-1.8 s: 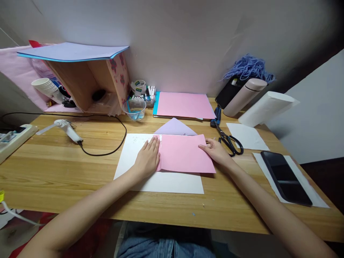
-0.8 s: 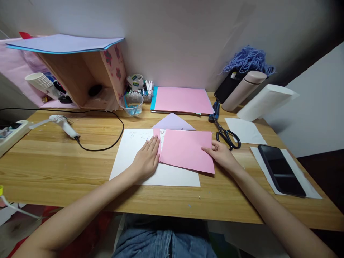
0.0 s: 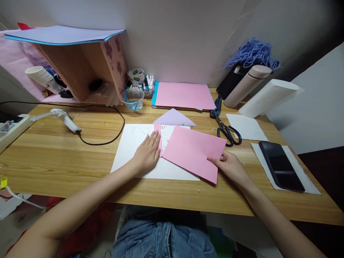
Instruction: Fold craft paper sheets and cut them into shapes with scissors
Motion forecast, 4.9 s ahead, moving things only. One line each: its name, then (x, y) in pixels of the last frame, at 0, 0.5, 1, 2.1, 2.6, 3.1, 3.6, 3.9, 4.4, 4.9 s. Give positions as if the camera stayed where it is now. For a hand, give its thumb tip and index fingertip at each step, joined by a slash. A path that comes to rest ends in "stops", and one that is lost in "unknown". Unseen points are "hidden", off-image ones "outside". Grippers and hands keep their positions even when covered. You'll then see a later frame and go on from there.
pink paper sheet: (194, 152) (216, 140) (199, 110) (198, 118) (187, 125) (183, 123) (181, 125) (179, 127) (177, 142) (175, 144)
narrow pink paper strip: (159, 140) (158, 142) (157, 141) (132, 95) (135, 89) stops
left hand: (159, 149)/(161, 136) (159, 145)/(161, 135) (160, 133)/(156, 126) (130, 103)/(127, 96) (164, 108)/(165, 116) (161, 123)/(164, 123) (161, 127)/(163, 130) (162, 127)/(163, 133) (168, 147)/(173, 137) (169, 148)/(172, 135)
right hand: (207, 157)/(207, 152) (232, 148)/(231, 145) (210, 122)/(206, 120) (207, 126)/(204, 124) (202, 130)/(199, 128) (207, 128)/(203, 127) (203, 129)/(200, 131) (202, 131)/(198, 132) (192, 140)/(192, 144) (193, 138)/(188, 135)

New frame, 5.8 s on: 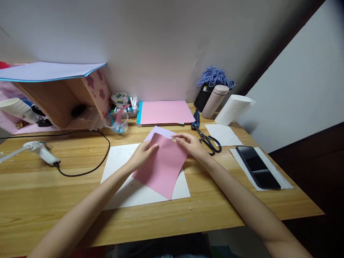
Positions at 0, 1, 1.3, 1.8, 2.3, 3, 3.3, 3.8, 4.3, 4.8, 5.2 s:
pink paper sheet: (161, 164) (166, 144) (166, 145) (165, 149) (166, 161) (160, 167) stops
left hand: (160, 144)/(160, 146) (154, 142)/(155, 142) (153, 143)/(154, 142) (154, 142)/(154, 142) (152, 155)/(154, 151) (150, 155)/(151, 144) (147, 155)/(153, 144) (150, 156)/(153, 145) (156, 159)/(153, 146) stops
right hand: (178, 139)/(172, 138) (180, 143)/(177, 139) (185, 141)/(181, 135) (184, 141)/(179, 142) (175, 146)/(171, 143) (171, 164)/(160, 156) (169, 166)/(158, 159) (168, 167)/(159, 161) stops

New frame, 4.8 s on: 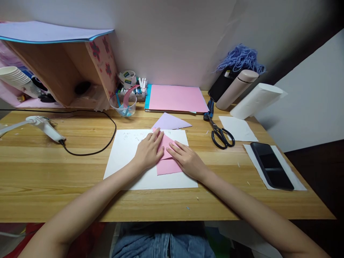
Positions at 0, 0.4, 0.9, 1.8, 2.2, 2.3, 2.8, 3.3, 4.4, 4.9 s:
left hand: (163, 147)/(164, 133) (163, 147)/(164, 133) (163, 147)/(163, 133) (163, 147)/(163, 133) (163, 148)/(164, 135) (163, 148)/(164, 135) (161, 149)/(164, 135) (160, 153)/(164, 141) stops
right hand: (175, 156)/(166, 149) (175, 156)/(167, 150) (183, 156)/(176, 144) (192, 156)/(181, 150) (191, 157)/(181, 151) (190, 159)/(180, 152) (169, 144)/(166, 139) (164, 139)/(159, 132) (185, 152)/(188, 154) (197, 161)/(201, 164)

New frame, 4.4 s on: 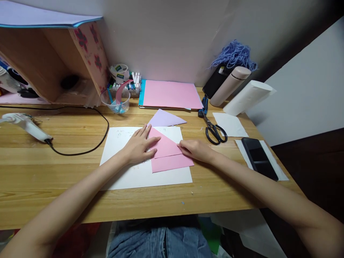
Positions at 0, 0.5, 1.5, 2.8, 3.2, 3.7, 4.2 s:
pink paper sheet: (166, 151) (167, 151) (170, 152) (162, 107) (165, 107) stops
black scissors: (213, 130) (213, 130) (213, 130) (204, 133) (189, 145) (188, 145) (186, 145)
left hand: (155, 150)/(160, 138) (155, 150)/(160, 138) (167, 139)/(167, 134) (152, 107)/(150, 116) (155, 109)/(152, 117) stops
right hand: (180, 149)/(183, 151) (192, 157)/(195, 160) (185, 143)/(186, 144) (213, 129)/(192, 137) (197, 142)/(178, 152) (193, 143)/(179, 151) (185, 148)/(184, 153)

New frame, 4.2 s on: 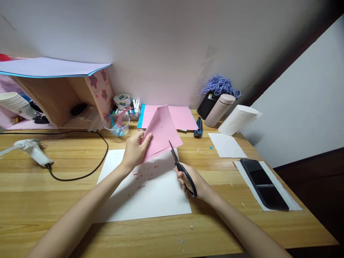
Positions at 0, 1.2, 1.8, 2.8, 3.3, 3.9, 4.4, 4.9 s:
pink paper sheet: (161, 134) (161, 139) (160, 143) (163, 149) (163, 150) (161, 154) (154, 159) (152, 161)
black scissors: (181, 170) (179, 170) (177, 168) (178, 168) (178, 168) (179, 168) (170, 168) (169, 170)
left hand: (151, 135)/(150, 141) (154, 137)/(154, 138) (156, 139)/(155, 142) (160, 144)/(157, 150) (162, 145)/(159, 151) (161, 147)/(161, 152) (155, 137)/(154, 147) (156, 138)/(154, 148)
right hand: (179, 174)/(181, 178) (177, 171)/(175, 176) (175, 167)/(173, 175) (180, 164)/(172, 173) (179, 165)/(172, 173) (177, 167)/(173, 176) (171, 163)/(165, 178) (166, 168)/(164, 178)

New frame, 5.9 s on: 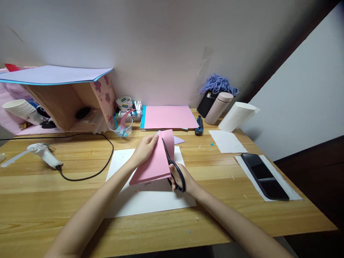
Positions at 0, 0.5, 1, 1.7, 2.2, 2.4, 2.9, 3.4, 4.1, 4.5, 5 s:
pink paper sheet: (155, 162) (159, 165) (160, 167) (161, 169) (159, 168) (156, 164) (170, 150) (176, 147) (177, 146) (163, 138) (162, 135)
black scissors: (173, 167) (175, 166) (175, 165) (175, 164) (176, 161) (178, 160) (193, 148) (202, 144) (205, 143) (190, 152) (184, 155)
left hand: (159, 135)/(157, 145) (162, 139)/(160, 149) (163, 140)/(160, 150) (166, 141)/(162, 151) (163, 138)/(161, 149) (156, 135)/(155, 146) (171, 162)/(171, 165) (177, 170)/(176, 169) (179, 166)/(179, 169) (175, 152)/(172, 153) (175, 153)/(172, 149)
right hand: (170, 165)/(167, 175) (172, 163)/(168, 179) (174, 162)/(164, 175) (171, 162)/(170, 172) (175, 160)/(171, 170) (170, 161)/(171, 166) (183, 150)/(186, 152) (190, 146)/(192, 149) (193, 145)/(196, 146) (180, 153)/(182, 157) (175, 157)/(173, 162)

